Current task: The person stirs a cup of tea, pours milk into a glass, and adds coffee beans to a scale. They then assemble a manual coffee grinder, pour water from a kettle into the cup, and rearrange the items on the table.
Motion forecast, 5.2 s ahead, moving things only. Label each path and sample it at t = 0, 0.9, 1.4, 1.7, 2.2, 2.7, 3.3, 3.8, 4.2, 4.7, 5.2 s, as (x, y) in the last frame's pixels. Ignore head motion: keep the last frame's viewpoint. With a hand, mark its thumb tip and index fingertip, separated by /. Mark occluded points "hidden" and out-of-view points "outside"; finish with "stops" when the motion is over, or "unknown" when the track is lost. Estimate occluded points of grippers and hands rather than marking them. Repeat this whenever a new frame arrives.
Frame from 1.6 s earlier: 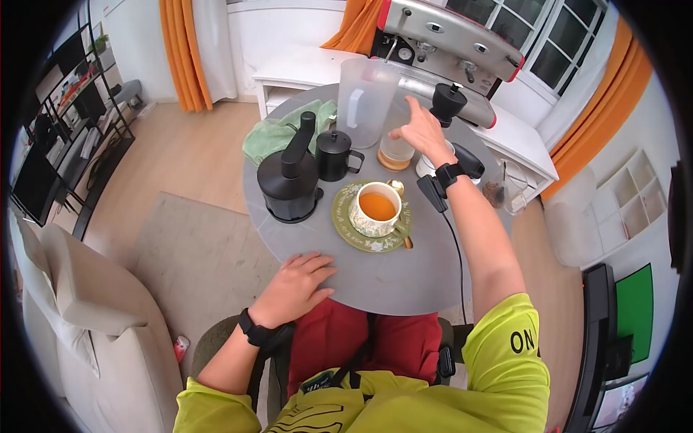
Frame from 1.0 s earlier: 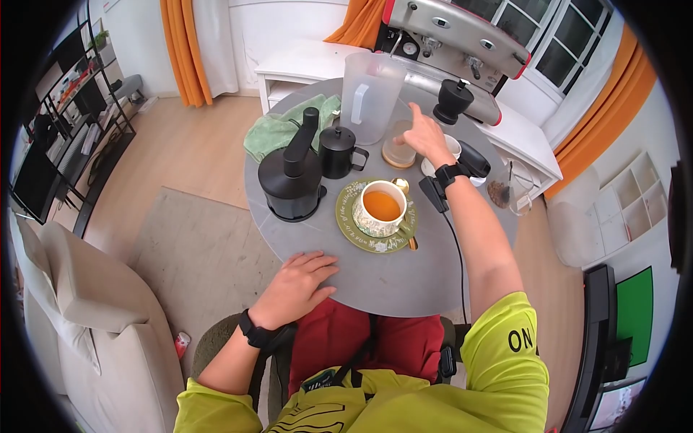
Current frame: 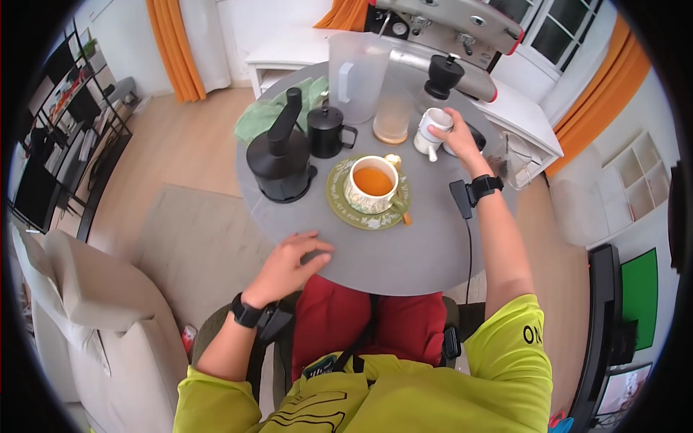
white cup-shaped strainer: (436, 123) (422, 93) (400, 90) stops
small white milk pitcher with handle: (427, 142) (427, 142) (427, 142) (427, 142) (427, 142) (427, 142) (429, 132) (440, 61) (426, 68) stops
left hand: (326, 260)/(328, 250) (280, 221)/(289, 225) (329, 262)/(332, 249) (328, 262)/(331, 251) (327, 264)/(331, 251) (330, 266)/(333, 251) stops
right hand: (428, 127)/(444, 110) (419, 92)/(442, 75) (392, 90)/(417, 70) (390, 98)/(415, 75) (413, 93)/(434, 78) (438, 144)/(435, 160) (436, 137)/(428, 143) (446, 75)/(440, 83) (430, 86)/(430, 95) (435, 85)/(439, 89) (432, 90)/(438, 94)

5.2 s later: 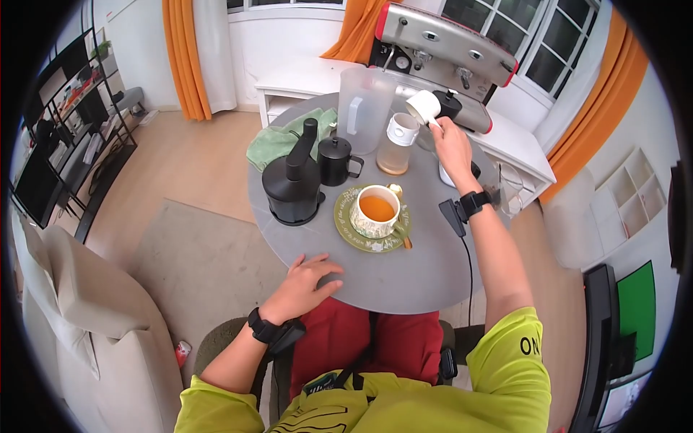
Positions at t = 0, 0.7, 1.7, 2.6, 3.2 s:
white cup-shaped strainer: (403, 129) (403, 129) (403, 129) (404, 128) (426, 122)
small white milk pitcher with handle: (423, 106) (444, 152) (432, 171) stops
left hand: (337, 286)/(339, 272) (340, 284)/(343, 272) (347, 237)/(348, 223) (395, 129)/(420, 106) (435, 131)/(434, 103)
right hand: (433, 125)/(437, 128) (450, 162)/(438, 168) (455, 184)/(443, 190) (472, 230)/(466, 235) unknown

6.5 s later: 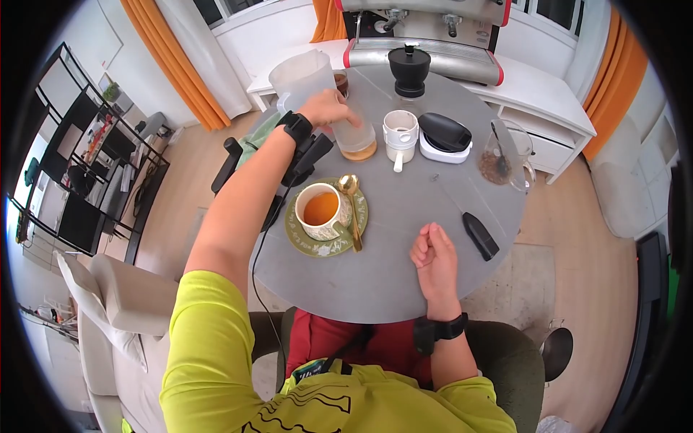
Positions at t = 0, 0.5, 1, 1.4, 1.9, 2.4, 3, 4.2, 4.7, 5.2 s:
white cup-shaped strainer: (401, 128) (401, 128) (401, 128) (401, 128) (401, 128) (401, 128) (401, 112) (351, 110) stops
left hand: (359, 122)/(344, 108) (349, 135)/(335, 117) (355, 130)/(334, 123) (359, 131)/(344, 108) (361, 139)/(348, 112) (382, 129)/(369, 80) (407, 123)/(391, 76) (360, 114)/(342, 82) (314, 88)/(306, 106) (313, 140)/(297, 159)

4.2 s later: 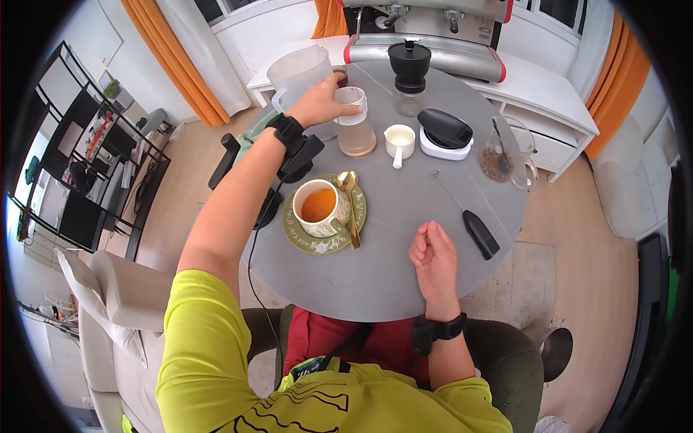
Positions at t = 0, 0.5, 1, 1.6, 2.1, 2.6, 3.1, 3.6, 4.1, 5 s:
small white milk pitcher with handle: (400, 141) (400, 141) (400, 141) (400, 141) (400, 141) (388, 146) (376, 68) (352, 72) (337, 70) (399, 137)
left hand: (359, 110)/(341, 77) (311, 83)/(303, 101) (310, 136)/(293, 155) (287, 229)/(283, 244) (274, 245)/(269, 261) (283, 247)/(280, 261) stops

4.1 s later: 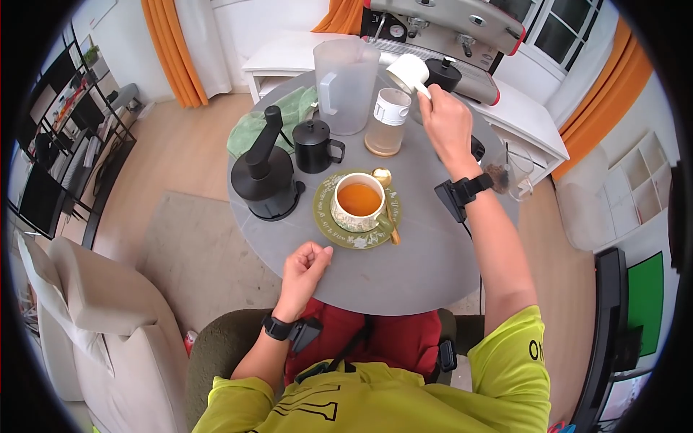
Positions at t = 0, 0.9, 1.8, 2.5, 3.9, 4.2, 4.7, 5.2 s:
small white milk pitcher with handle: (408, 73) (431, 144) (425, 149) stops
small black gooseneck kettle: (313, 146) (313, 146) (313, 146) (315, 145) (467, 98) (471, 162) (459, 188) (471, 174)
left hand: (329, 249)/(325, 263) (326, 246)/(321, 260) (315, 277)/(315, 262) (308, 294)/(304, 265) (309, 294)/(309, 266) (310, 297)/(311, 267) stops
right hand: (422, 96)/(433, 103) (441, 155)/(433, 165) (421, 168)/(418, 177) (332, 147)/(336, 150) (518, 91)/(523, 110) (516, 144)/(523, 164) (489, 165)/(503, 186) (498, 148)/(506, 165)

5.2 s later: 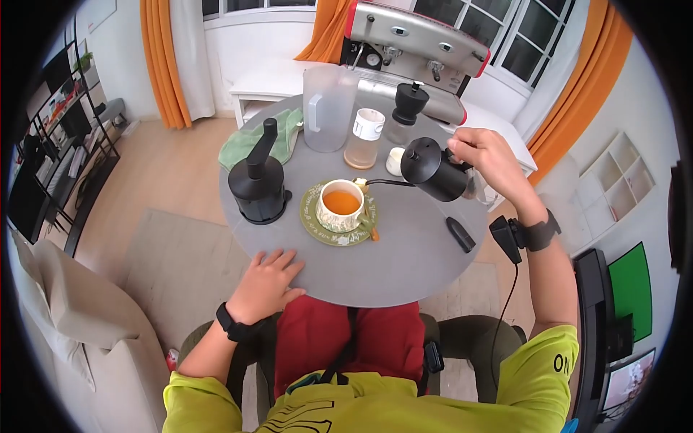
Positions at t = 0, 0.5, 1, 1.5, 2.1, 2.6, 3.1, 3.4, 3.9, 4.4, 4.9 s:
small black gooseneck kettle: (435, 169) (467, 138) (446, 161) (418, 173) (334, 105) (307, 148) (305, 154) (304, 157) stops
left hand: (301, 292)/(300, 263) (300, 292)/(299, 266) (301, 293)/(301, 266) (300, 291)/(301, 264) (299, 290)/(298, 262) (298, 290)/(298, 262) (296, 288)/(298, 261) (297, 287)/(297, 260) (298, 286)/(297, 259) (300, 284)/(300, 257) (303, 235)/(295, 215)
right hand: (454, 142)/(463, 157) (487, 97)/(494, 119) (460, 120)/(477, 137) (448, 138)/(455, 156) (377, 93)/(373, 104) (332, 142)/(330, 150) (330, 149)/(328, 155) (328, 152)/(327, 159) (327, 156)/(326, 163) (375, 149)/(370, 154) (431, 212)/(422, 218)

